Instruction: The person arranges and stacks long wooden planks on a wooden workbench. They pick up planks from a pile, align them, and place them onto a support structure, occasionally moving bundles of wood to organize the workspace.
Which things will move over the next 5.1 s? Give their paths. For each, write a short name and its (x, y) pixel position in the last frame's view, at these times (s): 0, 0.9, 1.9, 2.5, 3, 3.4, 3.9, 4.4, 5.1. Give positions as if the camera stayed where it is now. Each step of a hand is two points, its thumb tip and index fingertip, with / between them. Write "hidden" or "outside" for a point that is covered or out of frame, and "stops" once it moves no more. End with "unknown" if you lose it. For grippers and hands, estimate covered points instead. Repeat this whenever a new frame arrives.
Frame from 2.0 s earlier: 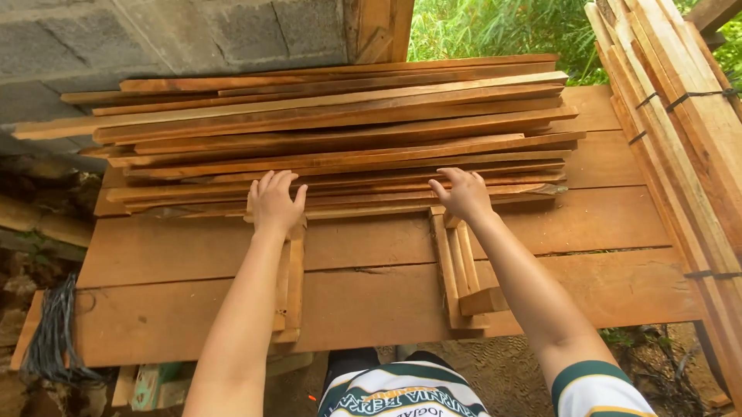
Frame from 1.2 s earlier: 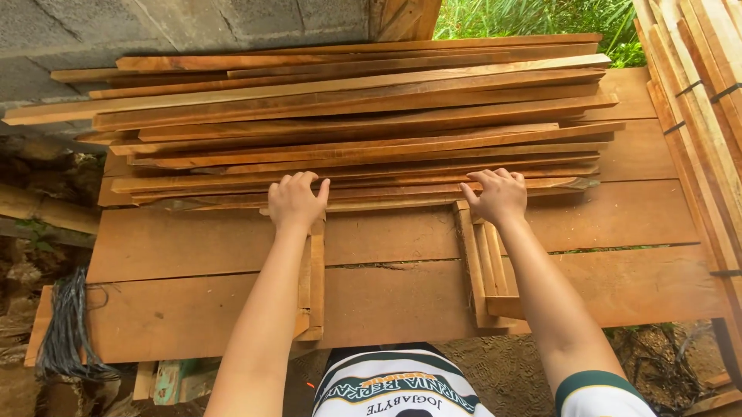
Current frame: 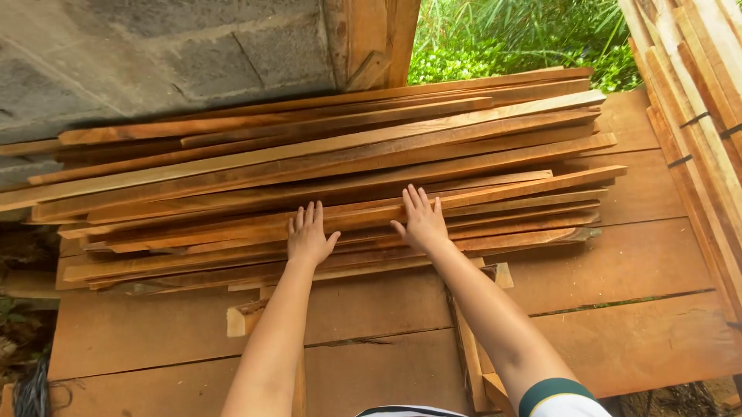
orange wooden plank with slanted tip: (365, 213) (389, 294) (376, 309) (391, 369) stops
left hand: (337, 232)/(318, 205) (334, 324)/(331, 293) (355, 325)/(338, 300) (361, 383)/(346, 362) (365, 378)/(349, 361) (367, 387)/(351, 375) (359, 382)/(344, 369) (356, 380)/(348, 363) (359, 378)/(348, 360)
right hand: (393, 223)/(405, 192) (447, 309)/(441, 277) (407, 313)/(414, 292) (423, 371)/(424, 352) (425, 367)/(427, 352) (424, 367)/(428, 355) (426, 374)/(434, 355) (410, 373)/(423, 356) (412, 376)/(426, 359)

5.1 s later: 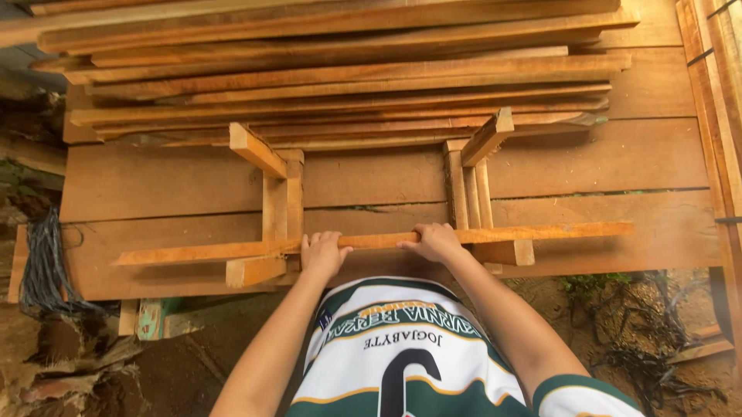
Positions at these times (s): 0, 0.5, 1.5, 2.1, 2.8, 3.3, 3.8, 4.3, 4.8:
brown wooden plank with dark tapered ends: (369, 131) (369, 131) (369, 131) (369, 131) (364, 138) (363, 126) (363, 88) (376, 211) (381, 229)
left hand: (348, 249)/(338, 236) (353, 249)/(344, 237) (350, 236)/(344, 239) (345, 166)/(333, 135) (327, 156)/(324, 145) (329, 139)/(327, 119) (334, 110)/(322, 83) (356, 227)/(353, 208) (371, 263)/(351, 219)
right hand: (398, 244)/(413, 236) (400, 245)/(410, 231) (396, 244)/(411, 242) (392, 155)/(408, 123) (406, 152)/(410, 135) (412, 143)/(411, 122) (407, 103)/(410, 66) (405, 221)/(408, 200) (398, 240)/(409, 214)

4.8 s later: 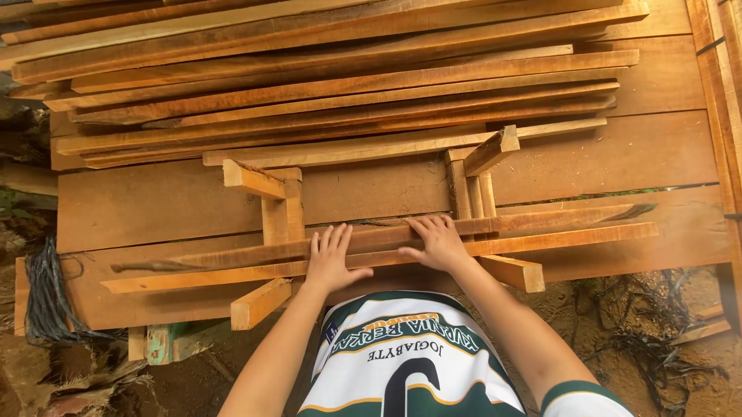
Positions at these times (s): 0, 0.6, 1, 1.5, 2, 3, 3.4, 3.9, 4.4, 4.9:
pale yellow pointed wooden plank: (378, 98) (378, 98) (378, 98) (378, 98) (378, 98) (369, 95) (376, 179) (380, 197) (381, 224) (383, 221)
left hand: (372, 274)/(350, 229) (339, 267)/(346, 233) (350, 276)/(347, 235) (353, 226)/(340, 223) (336, 120)/(314, 90) (327, 108)/(309, 73) (348, 206)/(328, 191) (354, 213)/(348, 196) (362, 242)/(347, 218) (350, 271)/(347, 228)
right hand: (398, 250)/(408, 221) (421, 265)/(407, 221) (406, 272)/(407, 226) (401, 226)/(407, 209) (394, 124)/(408, 90) (408, 115)/(425, 80) (398, 186)/(414, 186) (399, 208)/(399, 188) (398, 227)/(404, 214) (387, 227)/(401, 214)

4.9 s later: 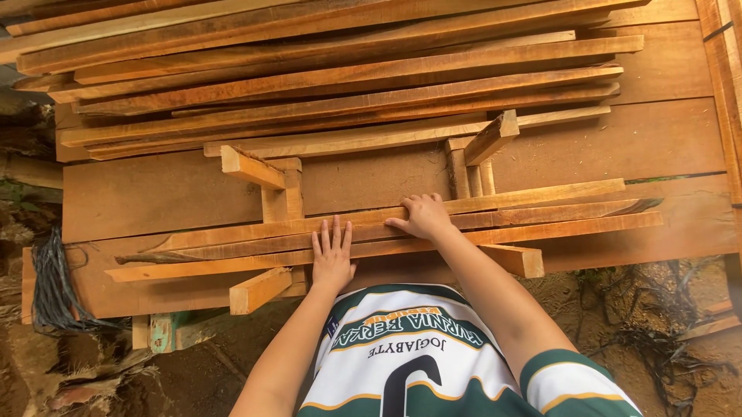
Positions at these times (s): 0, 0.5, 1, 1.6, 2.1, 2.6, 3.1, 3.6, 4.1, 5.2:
orange wooden plank with slanted tip: (383, 248) (383, 248) (383, 248) (383, 248) (384, 252) (383, 241) (386, 201) (378, 194) stops
brown wooden plank with dark tapered ends: (383, 232) (383, 232) (383, 232) (383, 232) (383, 232) (383, 232) (383, 232) (385, 228) (387, 234) (391, 253)
left hand: (352, 266)/(348, 223) (350, 268)/(350, 228) (341, 257)/(353, 226) (345, 262)/(355, 232) (347, 255)/(357, 236) (348, 257)/(353, 238) (374, 216)/(350, 192) (378, 240)/(365, 204) (363, 257)/(365, 231) (366, 259)/(363, 251)
right hand: (388, 222)/(403, 208) (390, 223)/(395, 204) (382, 221)/(398, 212) (382, 226)/(395, 210) (419, 254)/(406, 228) (422, 250)/(416, 231) (400, 207)/(403, 187) (394, 225)/(396, 200) (396, 224)/(407, 205) (406, 244)/(407, 226)

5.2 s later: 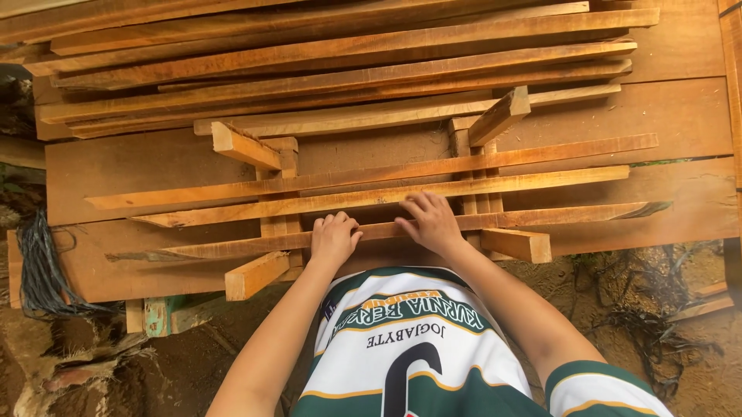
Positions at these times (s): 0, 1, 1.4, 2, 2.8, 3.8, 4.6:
pale yellow pointed wooden plank: (380, 196) (381, 207) stops
left hand: (357, 237)/(354, 229) (357, 230)/(347, 200) (360, 231)/(348, 207) (364, 236)/(344, 213) (364, 234)/(349, 202) (368, 241)/(351, 209) (367, 238)/(356, 196)
right hand: (397, 221)/(399, 202) (389, 215)/(393, 196) (381, 213)/(401, 208) (384, 220)/(408, 208) (387, 220)/(399, 201) (381, 220)/(403, 208) (381, 169)/(396, 169)

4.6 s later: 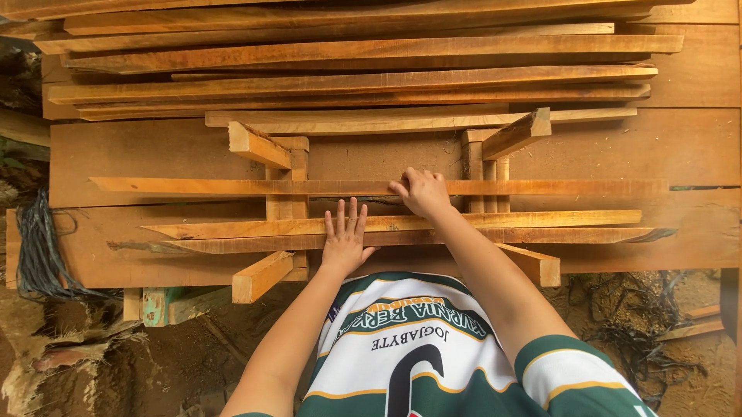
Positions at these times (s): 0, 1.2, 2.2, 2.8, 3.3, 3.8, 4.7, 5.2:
orange wooden plank with slanted tip: (378, 188) (374, 197) (378, 207) (386, 202) stops
right hand: (390, 183)/(405, 183) (385, 204)/(397, 189) (375, 212)/(396, 205) (376, 214)/(394, 198) (379, 208)/(391, 195) (376, 209)/(396, 206) (380, 207)/(396, 204) (378, 201)/(401, 204)

